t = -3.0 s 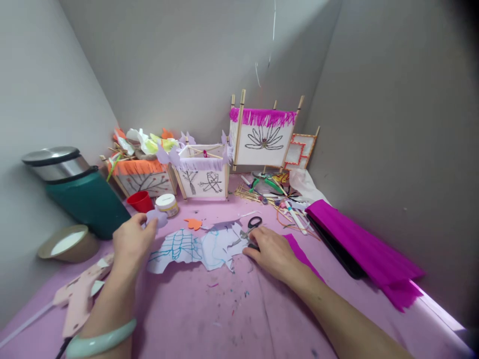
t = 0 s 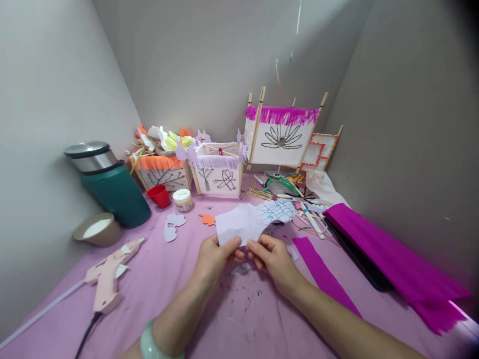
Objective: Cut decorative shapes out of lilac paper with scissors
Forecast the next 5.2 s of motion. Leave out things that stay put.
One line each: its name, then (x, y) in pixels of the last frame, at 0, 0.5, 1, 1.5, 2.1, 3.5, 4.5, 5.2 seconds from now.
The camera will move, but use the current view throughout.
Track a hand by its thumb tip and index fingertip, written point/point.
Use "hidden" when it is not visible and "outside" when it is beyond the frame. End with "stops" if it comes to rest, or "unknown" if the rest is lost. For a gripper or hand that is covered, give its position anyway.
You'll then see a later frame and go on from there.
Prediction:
lilac paper sheet with blue pen drawings: (251, 221) (257, 218) (258, 232) (247, 233) (255, 233) (261, 235) (262, 241) (263, 242)
left hand: (243, 238)/(240, 241) (169, 226)/(167, 224) unknown
right hand: (246, 240)/(252, 255) (254, 234)/(257, 246) (248, 244)/(259, 262) (261, 230)/(254, 238) (259, 250)/(254, 242) (258, 238)/(266, 260) (249, 255)/(265, 274) (248, 256)/(266, 272)

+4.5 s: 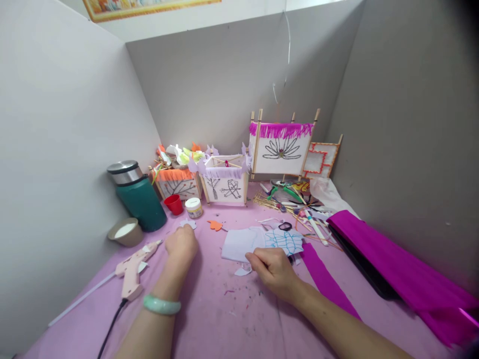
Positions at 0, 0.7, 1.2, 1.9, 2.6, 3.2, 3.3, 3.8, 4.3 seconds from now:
lilac paper sheet with blue pen drawings: (260, 242) (260, 243) (263, 242) (266, 240) (250, 228) (249, 218) (249, 223) (262, 233) (251, 228)
small rounded lilac paper cutout: hidden hidden (237, 240) (245, 249) (239, 233) (239, 232) (241, 234) (247, 241) (240, 234)
left hand: (187, 238)/(188, 233) (184, 247)/(186, 243) (231, 227)/(227, 232) (235, 245)/(229, 249) (232, 234)/(237, 231) (232, 229)/(230, 230) (235, 231)/(233, 233) (247, 239)/(245, 238) (235, 235)/(234, 235)
right hand: (249, 255)/(264, 273) (248, 256)/(265, 272) (244, 259)/(245, 240) (256, 248)/(252, 240) (272, 229)/(273, 224) (268, 232)/(266, 230) (263, 235)/(261, 232) (250, 244)/(248, 242) (246, 246)/(246, 256)

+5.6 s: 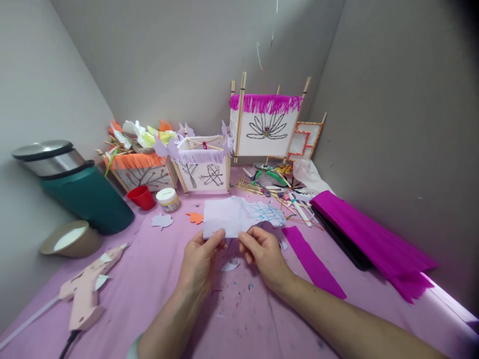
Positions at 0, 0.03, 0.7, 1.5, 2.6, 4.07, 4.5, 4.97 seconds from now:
small rounded lilac paper cutout: (229, 230) (229, 231) (229, 230) (227, 236) (229, 232) (221, 236) stops
left hand: (225, 230)/(221, 234) (225, 230)/(221, 234) (230, 229)/(229, 233) (231, 232)/(230, 235) (234, 233)/(233, 227) (232, 233)/(230, 235) (232, 231)/(225, 246) (229, 229)/(219, 249)

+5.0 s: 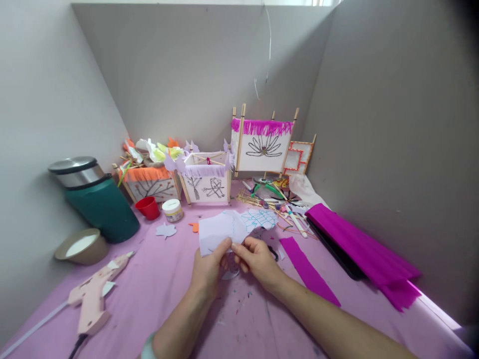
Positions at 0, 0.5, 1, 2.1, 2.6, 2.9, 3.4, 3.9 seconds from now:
lilac paper sheet with blue pen drawings: (234, 226) (220, 223) (221, 228) (210, 231) (208, 229) (207, 229) (191, 225) (200, 227)
black-handled scissors: (272, 253) (272, 253) (272, 253) (258, 252) (208, 268) (208, 271) (219, 272) (222, 267)
small rounded lilac paper cutout: (221, 243) (208, 240) (211, 239) hidden hidden hidden hidden (199, 238)
left hand: (231, 237)/(221, 256) (218, 235)/(212, 235) (222, 237)/(215, 238) (210, 234)/(204, 236) (209, 234)/(207, 244) (211, 234)/(208, 244) (198, 229)/(189, 232) (205, 231)/(201, 237)
right hand: (232, 241)/(239, 256) (266, 248)/(262, 245) (226, 242)/(232, 254) (262, 262)/(249, 248) (214, 282)/(204, 257) (219, 281)/(200, 256) (211, 285)/(209, 258) (210, 271)/(212, 270)

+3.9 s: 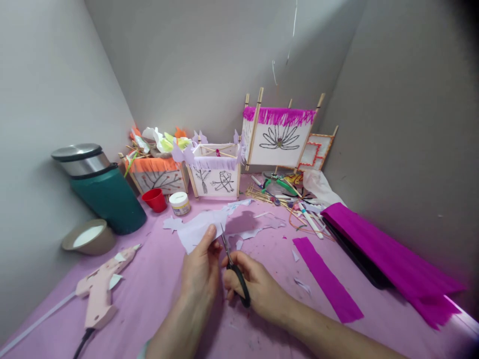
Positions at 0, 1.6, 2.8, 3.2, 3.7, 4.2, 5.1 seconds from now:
lilac paper sheet with blue pen drawings: (210, 223) (226, 223) (241, 228) (241, 230) (240, 231) (240, 232) (225, 222)
black-handled scissors: (234, 267) (241, 257) (270, 233) (269, 234) (268, 235) (267, 236) (259, 241)
small rounded lilac paper cutout: (209, 235) (219, 232) (237, 240) (237, 241) (237, 241) (237, 242) (224, 237)
left hand: (215, 228)/(211, 234) (227, 223)/(227, 235) (248, 234)/(244, 238) (248, 234)/(245, 242) (247, 234)/(244, 240) (247, 234)/(243, 241) (237, 230)/(230, 239)
right hand: (222, 272)/(222, 270) (229, 254)/(230, 259) (251, 234)/(258, 227) (250, 235)/(257, 230) (249, 236)/(256, 231) (250, 237)/(255, 231) (243, 240)/(248, 235)

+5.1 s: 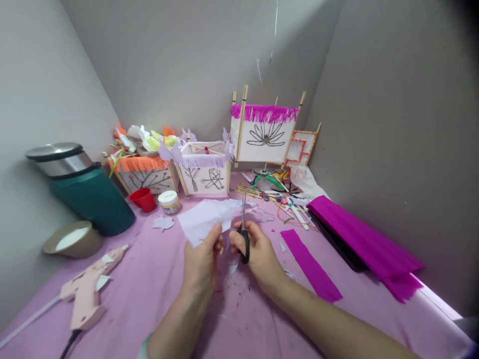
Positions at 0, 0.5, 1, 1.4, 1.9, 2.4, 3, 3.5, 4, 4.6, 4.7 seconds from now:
lilac paper sheet with blue pen drawings: (212, 216) (200, 207) (201, 211) (205, 211) (206, 212) (207, 216) (209, 216) (212, 213) stops
black-handled scissors: (243, 232) (227, 257) stops
small rounded lilac paper cutout: (211, 231) (200, 231) (207, 234) (210, 234) (212, 235) (213, 235) (212, 234) (212, 230) stops
left hand: (224, 224)/(217, 233) (212, 221)/(208, 233) (215, 224)/(213, 223) (218, 227)/(216, 224) (220, 228)/(217, 224) (222, 228)/(219, 226) (223, 226)/(219, 231) (224, 226)/(215, 229) (221, 225)/(212, 224) (221, 225)/(211, 220) (221, 224)/(210, 219)
right hand: (230, 233)/(236, 228) (213, 259)/(217, 260) (217, 253)/(220, 264) (217, 254)/(222, 265) (216, 256)/(222, 266) (219, 253)/(223, 267) (218, 254)/(221, 265) (217, 255)/(222, 268) (216, 258)/(224, 268) stops

